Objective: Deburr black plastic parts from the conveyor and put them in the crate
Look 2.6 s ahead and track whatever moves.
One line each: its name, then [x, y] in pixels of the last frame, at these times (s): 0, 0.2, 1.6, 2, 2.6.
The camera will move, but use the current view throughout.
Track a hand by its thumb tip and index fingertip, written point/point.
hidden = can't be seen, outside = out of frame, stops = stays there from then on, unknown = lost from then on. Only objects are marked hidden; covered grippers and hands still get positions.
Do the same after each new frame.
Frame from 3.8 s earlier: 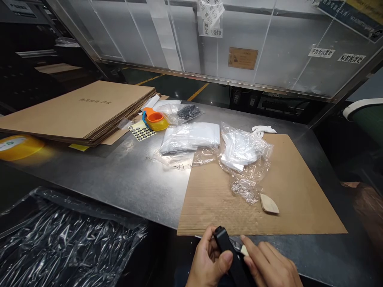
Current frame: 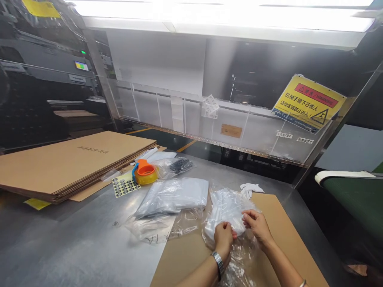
left hand: [231, 218]/[234, 222] [236, 222]/[238, 225] outside outside outside
right hand: [241, 213]/[240, 216] [245, 214]/[245, 216] outside unknown

